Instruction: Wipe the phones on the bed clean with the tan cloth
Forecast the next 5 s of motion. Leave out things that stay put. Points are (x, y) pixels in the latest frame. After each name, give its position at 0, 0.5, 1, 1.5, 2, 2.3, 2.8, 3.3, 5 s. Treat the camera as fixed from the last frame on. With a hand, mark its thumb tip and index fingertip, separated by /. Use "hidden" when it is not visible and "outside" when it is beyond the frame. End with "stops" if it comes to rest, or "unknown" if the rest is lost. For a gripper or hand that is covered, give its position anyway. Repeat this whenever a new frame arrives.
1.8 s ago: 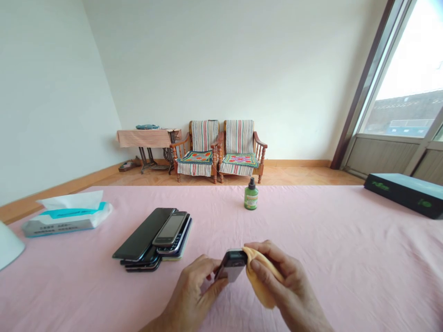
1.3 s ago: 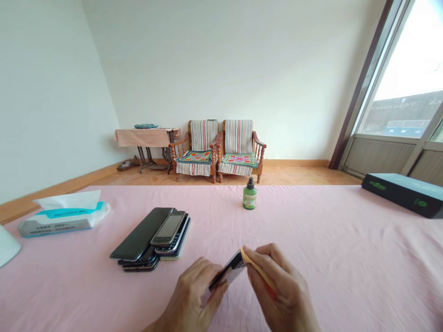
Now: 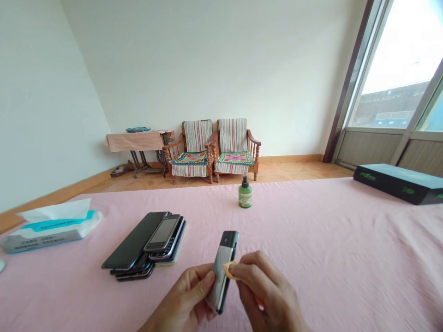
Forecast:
silver and black keypad phone: (223, 271) (228, 281) (227, 284) (227, 286) (228, 281) (222, 267) (206, 256) (209, 260) hidden
tan cloth: (231, 270) (251, 268) (246, 259) (246, 265) (260, 255) (228, 282) (240, 276) (213, 306) (242, 264)
left hand: (219, 272)/(228, 285) (221, 282)/(231, 291) (219, 282)/(231, 290) (220, 284)/(233, 296) (224, 283)/(233, 291) (219, 274)/(226, 281) (211, 264)/(216, 264) (217, 271)/(222, 270) unknown
right hand: (245, 277)/(231, 273) (255, 271)/(242, 263) (257, 271)/(241, 268) (259, 270)/(243, 272) (258, 258)/(247, 254) (243, 292)/(225, 289) (247, 283)/(234, 275) (232, 302)/(213, 308) (247, 269)/(239, 277)

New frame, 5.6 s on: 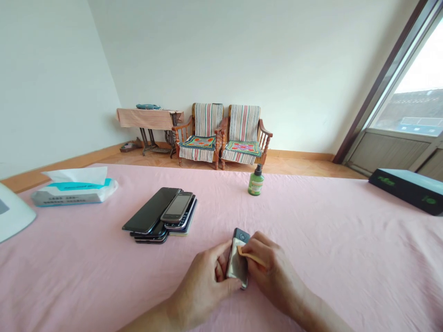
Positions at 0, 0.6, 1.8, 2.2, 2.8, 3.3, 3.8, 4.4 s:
tan cloth: (249, 255) (252, 240) (250, 241) (249, 240) (250, 241) (249, 246) stops
left hand: (242, 286)/(244, 263) (241, 284)/(243, 254) (239, 285)/(243, 258) (240, 286)/(243, 261) (240, 284)/(242, 263) unknown
right hand: (254, 255)/(243, 258) (254, 245)/(244, 248) (253, 244)/(241, 246) (252, 243)/(238, 242) (254, 240)/(245, 242) (254, 253)/(242, 255) (252, 247)/(239, 250) (252, 245)/(238, 242)

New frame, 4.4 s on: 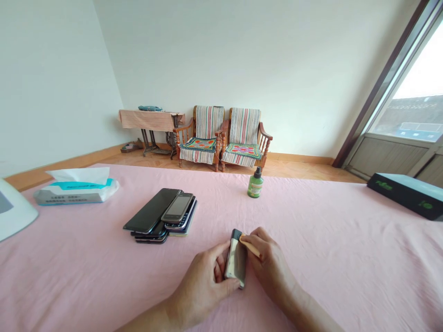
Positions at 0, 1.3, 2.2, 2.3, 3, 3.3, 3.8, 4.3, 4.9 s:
right hand: (250, 246)/(236, 243) (247, 245)/(237, 247) (248, 243)/(237, 245) (247, 243)/(236, 245) (248, 243)/(237, 245) (249, 244)/(238, 247) (252, 244)/(242, 247) (249, 247)/(239, 251) (247, 247)/(239, 254)

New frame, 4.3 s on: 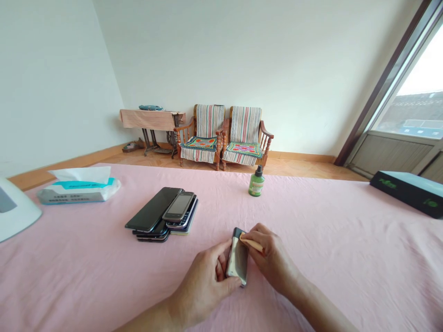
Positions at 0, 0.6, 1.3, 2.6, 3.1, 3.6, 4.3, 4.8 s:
tan cloth: (252, 243) (249, 244) (249, 243) (256, 244) (253, 240) (249, 247) (262, 244) (254, 255)
left hand: (240, 284)/(243, 262) (240, 285)/(242, 261) (242, 286)/(244, 260) (240, 284)/(242, 264) (240, 285)/(243, 263) (241, 285)/(243, 256) (228, 274)/(233, 271) (230, 271)/(234, 268)
right hand: (251, 246)/(241, 251) (249, 247)/(241, 253) (249, 247)/(239, 251) (255, 246)/(245, 250) (251, 241)/(241, 245) (249, 248)/(239, 254) (256, 245)/(246, 240) (253, 257)/(238, 251)

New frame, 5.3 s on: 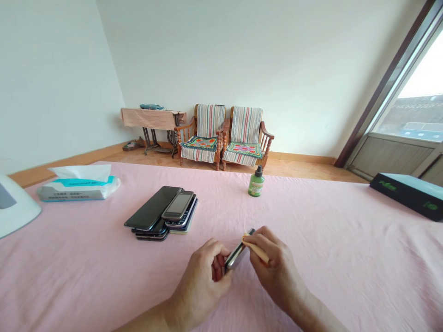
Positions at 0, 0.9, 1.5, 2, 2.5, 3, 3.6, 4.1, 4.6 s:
silver and black keypad phone: (238, 252) (241, 253) (245, 260) (244, 251) (239, 264) (238, 265) (243, 263) hidden hidden
tan cloth: (256, 250) (273, 236) (267, 242) (260, 247) (251, 257) (253, 269) (274, 239) (338, 254) (346, 253)
left hand: (228, 271)/(233, 269) (229, 266)/(240, 265) (244, 284)/(253, 285) (235, 277)/(243, 245) (240, 261)/(235, 247) (240, 261)/(236, 250) (242, 260)/(237, 241) unknown
right hand: (253, 253)/(240, 250) (263, 231)/(259, 232) (257, 235)/(254, 242) (250, 242)/(245, 246) (245, 257)/(236, 261) (254, 275)/(243, 283) (265, 235)/(261, 239) (329, 242)/(322, 242) (340, 240)/(333, 237)

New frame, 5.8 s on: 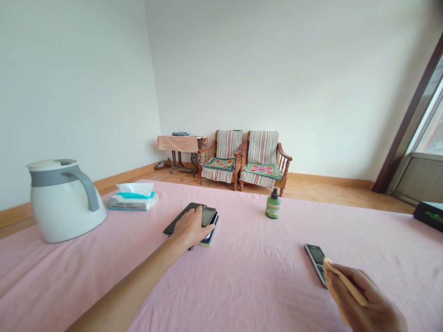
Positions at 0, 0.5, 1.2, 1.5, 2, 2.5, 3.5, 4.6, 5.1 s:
tan cloth: (345, 285) (342, 282) (336, 282) (306, 280) (266, 261) (267, 266) (265, 264) (265, 259) (271, 256)
gray touchscreen phone: (207, 218) (240, 239) (258, 274) stops
left hand: (211, 224)/(203, 213) (237, 247)/(235, 232) (260, 315)/(252, 239) (259, 323)/(253, 242) (259, 312)/(256, 252) (259, 313)/(256, 255) (255, 308)/(257, 284) (258, 306)/(260, 288) (256, 309)/(258, 286)
right hand: (330, 276)/(329, 270) (329, 272)/(326, 270) (325, 275)/(321, 271) (295, 272)/(291, 274) (265, 261)/(258, 265) (263, 263)/(254, 266) (263, 261)/(255, 264) (261, 257)/(255, 263) (266, 254)/(261, 259)

